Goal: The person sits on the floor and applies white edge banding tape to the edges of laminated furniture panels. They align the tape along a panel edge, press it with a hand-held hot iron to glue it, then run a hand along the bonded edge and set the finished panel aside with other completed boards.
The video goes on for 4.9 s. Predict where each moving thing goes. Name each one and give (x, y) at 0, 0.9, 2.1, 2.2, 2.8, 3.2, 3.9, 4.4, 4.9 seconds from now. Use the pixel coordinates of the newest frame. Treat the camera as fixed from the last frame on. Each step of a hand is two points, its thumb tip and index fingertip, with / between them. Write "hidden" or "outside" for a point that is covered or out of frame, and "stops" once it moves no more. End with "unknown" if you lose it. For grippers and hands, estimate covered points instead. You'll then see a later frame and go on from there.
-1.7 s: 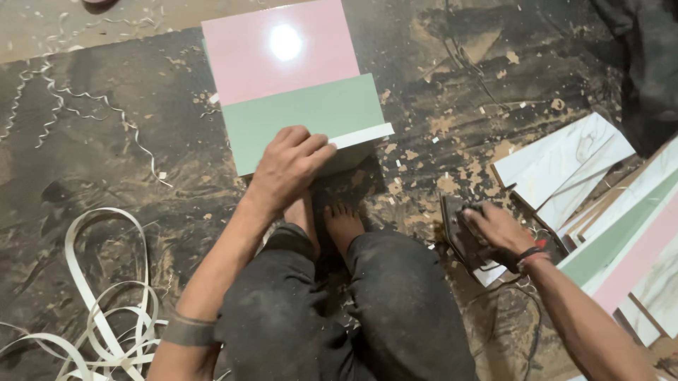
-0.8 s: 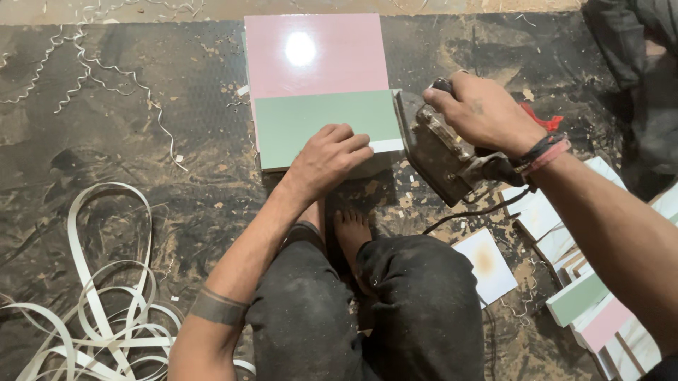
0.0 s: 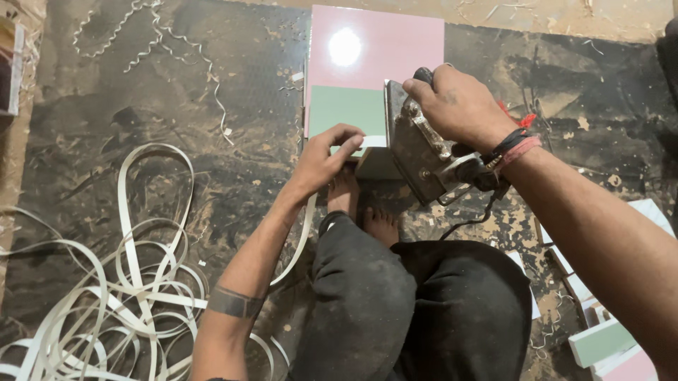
old metal clothes iron: (422, 143) (408, 142) (418, 141) (416, 142) (475, 152) (524, 238) (523, 259) (524, 268) (524, 268)
laminated furniture panel: (376, 162) (374, 168) (384, 167) (383, 168) (396, 166) (410, 172) (420, 166) (427, 167) (419, 162)
white edge banding tape: (373, 142) (376, 146) (374, 147) (374, 149) (403, 148) (419, 159) (424, 156) (433, 159) (424, 152)
left hand: (361, 141)/(361, 134) (376, 143)/(371, 152) (378, 153)/(373, 141) (377, 154)/(373, 142) (377, 162)/(377, 147) (364, 175)/(367, 159) (373, 159)/(374, 156) (374, 167)/(378, 158) (377, 161)/(394, 143)
right hand: (409, 80)/(438, 96) (404, 82)/(426, 105) (411, 83)/(440, 88) (411, 84)/(440, 89) (480, 97)/(510, 101) (529, 196)/(532, 198) (522, 231)/(534, 235) (511, 214)/(527, 201) (455, 159)/(461, 146)

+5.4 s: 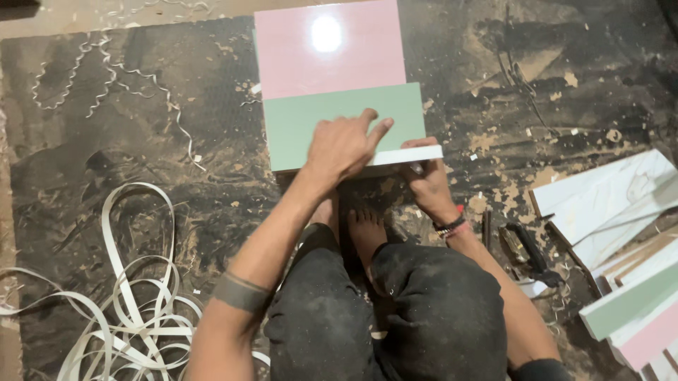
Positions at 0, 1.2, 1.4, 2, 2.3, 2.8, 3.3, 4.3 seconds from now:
laminated furniture panel: (383, 168) (360, 172) (381, 182) (382, 179) (363, 169) (381, 165) (383, 171) (390, 173)
white edge banding tape: (392, 157) (359, 162) (323, 161) (402, 159) (364, 155) (390, 154) (384, 158) (396, 162)
left hand: (386, 120)/(367, 116) (473, 196)/(491, 139) (424, 177)/(427, 113) (416, 164)/(410, 105) (483, 183)/(508, 123) (385, 174)/(378, 111) (375, 175)/(370, 132) (367, 172)/(365, 156)
right hand: (393, 163)/(405, 148) (392, 174)/(397, 144) (391, 169)/(397, 145) (394, 164)/(396, 149) (394, 161)/(394, 145) (397, 168)/(397, 150) (473, 219)/(488, 205) (432, 150)/(426, 152)

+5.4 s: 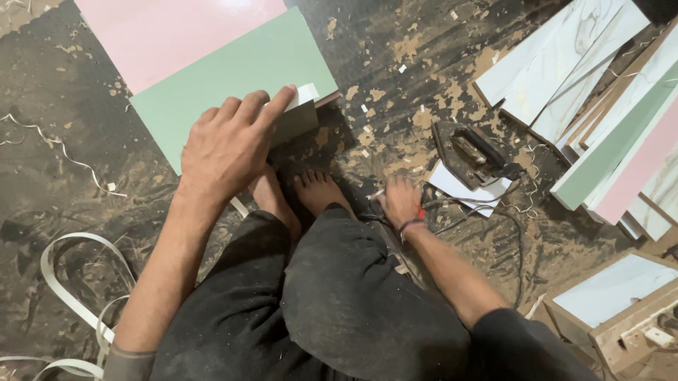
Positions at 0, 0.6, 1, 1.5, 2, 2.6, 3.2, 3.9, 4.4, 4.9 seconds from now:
laminated furniture panel: (284, 127) (291, 121) (292, 122) (291, 122) (296, 126) (297, 132) (297, 136) (299, 135) (270, 141) (277, 128)
white edge banding tape: (302, 95) (306, 93) (311, 91) (313, 92) (317, 93) (207, 153) (205, 163) (205, 153) (265, 133) (273, 117)
flat dark metal blade: (394, 246) (380, 201) (368, 164) (350, 151) (347, 145) (349, 143) (355, 134) (368, 169) stops
left hand: (259, 129)/(286, 85) (287, 127)/(290, 80) (278, 118)/(303, 75) (290, 119)/(309, 70) (301, 121)/(313, 71) (293, 140)/(313, 72) (294, 133)/(311, 76) (294, 121)/(310, 77) (263, 152)/(238, 136) (251, 144)/(227, 120)
right hand: (370, 192)/(387, 178) (354, 178)/(376, 151) (370, 144)/(361, 129) (353, 138)/(341, 110) (345, 130)/(338, 99) (334, 118)/(331, 91) (345, 91)/(332, 108) (341, 109)/(341, 93) (241, 109)/(247, 77) (287, 61)/(297, 26)

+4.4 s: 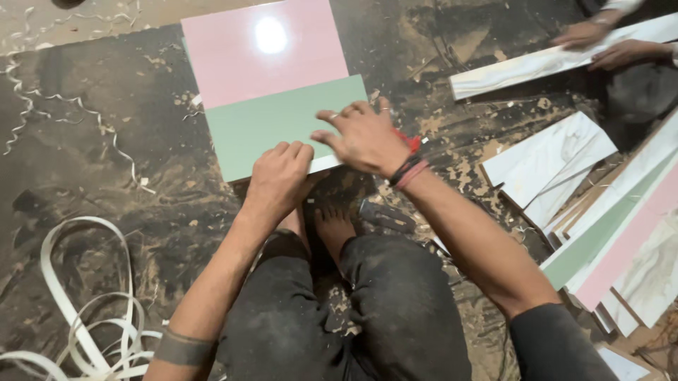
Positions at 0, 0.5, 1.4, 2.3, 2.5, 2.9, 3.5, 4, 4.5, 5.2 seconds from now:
old metal clothes iron: (475, 221) (475, 221) (475, 221) (475, 221) (475, 221) (475, 221) (462, 213) (454, 202) (395, 155) (408, 148)
laminated furniture panel: (326, 170) (333, 162) (333, 176) (329, 176) (338, 172) (342, 172) (343, 172) (340, 171) (338, 173) (334, 175)
white edge banding tape: (324, 163) (333, 152) (332, 172) (328, 173) (351, 165) (349, 166) (348, 167) (345, 166) (343, 167) (339, 169)
left hand: (318, 178)/(304, 160) (309, 169)/(296, 146) (271, 184)/(269, 175) (281, 202)/(276, 182) (334, 185)/(335, 167) (330, 180)/(331, 167) (321, 180)/(326, 166) (321, 178)/(325, 166) (320, 180)/(326, 169) (325, 178)/(320, 173)
right hand: (313, 140)/(320, 118) (359, 113)/(368, 91) (391, 163)/(390, 151) (380, 163)/(377, 151) (379, 163)/(376, 151) (381, 164)/(376, 152) (456, 178)/(468, 171) (467, 167)/(460, 184) (398, 116)/(411, 130) (420, 106)/(429, 123)

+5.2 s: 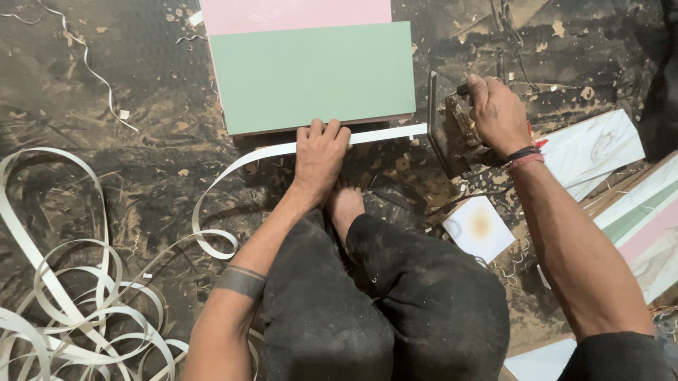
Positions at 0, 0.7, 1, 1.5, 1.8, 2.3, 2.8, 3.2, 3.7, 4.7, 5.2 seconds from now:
old metal clothes iron: (456, 127) (386, 130) (390, 132) (462, 124) (415, 132) (315, 146) (283, 147) (278, 149) (278, 151) (279, 153) (345, 145)
laminated furniture panel: (358, 143) (351, 143) (343, 146) (357, 155) (356, 152) (351, 144) (364, 139) (365, 139) (383, 138) (363, 140) (321, 150)
white edge banding tape: (366, 137) (351, 138) (332, 140) (357, 139) (345, 136) (285, 143) (260, 144) (258, 143) (267, 144) (367, 135) (299, 141)
left hand: (346, 145)/(342, 138) (331, 144)/(332, 135) (292, 154)/(284, 144) (302, 152)/(297, 144) (298, 147)/(294, 138) (273, 152)/(263, 135) (249, 141)/(243, 142) (255, 142)/(252, 144) (268, 141)/(262, 126) (263, 152)/(260, 135) (261, 149)/(257, 134)
right hand: (475, 76)/(477, 97) (387, 86)/(397, 94) (388, 90)/(402, 99) (474, 82)/(480, 91) (420, 89)/(431, 94) (305, 105)/(325, 110) (272, 105)/(296, 111) (270, 107)/(293, 110) (275, 109)/(298, 108) (261, 110)/(287, 110) (342, 102)/(357, 105)

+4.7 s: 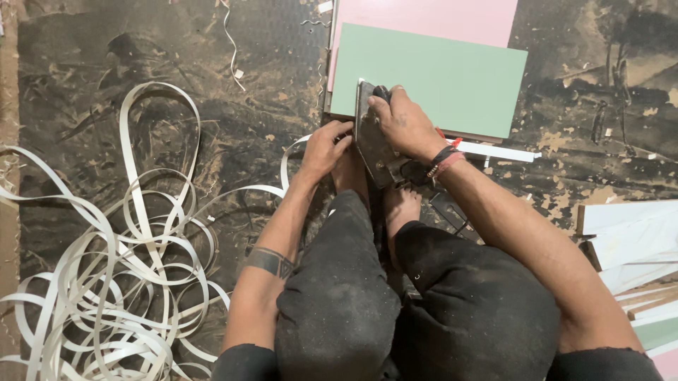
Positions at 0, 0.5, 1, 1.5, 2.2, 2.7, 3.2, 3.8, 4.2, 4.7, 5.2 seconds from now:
old metal clothes iron: (379, 138) (445, 146) (549, 160) (379, 137) (559, 163) (396, 143) (479, 148) (586, 253) (593, 259) stops
laminated furniture panel: (450, 150) (406, 149) (432, 154) (451, 152) (432, 151) (468, 153) (414, 152) (422, 150) (436, 148) (436, 170) (444, 169)
white edge banding tape: (456, 146) (389, 135) (429, 142) (455, 147) (434, 141) (474, 149) (401, 138) (427, 144) (437, 145) (438, 165) (446, 164)
left hand: (353, 136)/(355, 121) (352, 133)/(353, 119) (357, 131)/(359, 118) (351, 132)/(351, 118) (359, 129)/(357, 115) (356, 129)/(353, 113) (358, 130)/(352, 117) (351, 139)/(349, 124) (355, 136)/(357, 123) (361, 161)/(368, 148) (365, 160)/(367, 143)
right hand: (371, 97)/(390, 103) (446, 109)/(455, 116) (557, 118)/(557, 125) (354, 105)/(370, 101) (581, 124)/(577, 134) (380, 104)/(393, 109) (452, 115)/(463, 117) (557, 218)/(554, 225) (541, 199)/(556, 185) (510, 180)/(511, 168) (519, 181)/(527, 166)

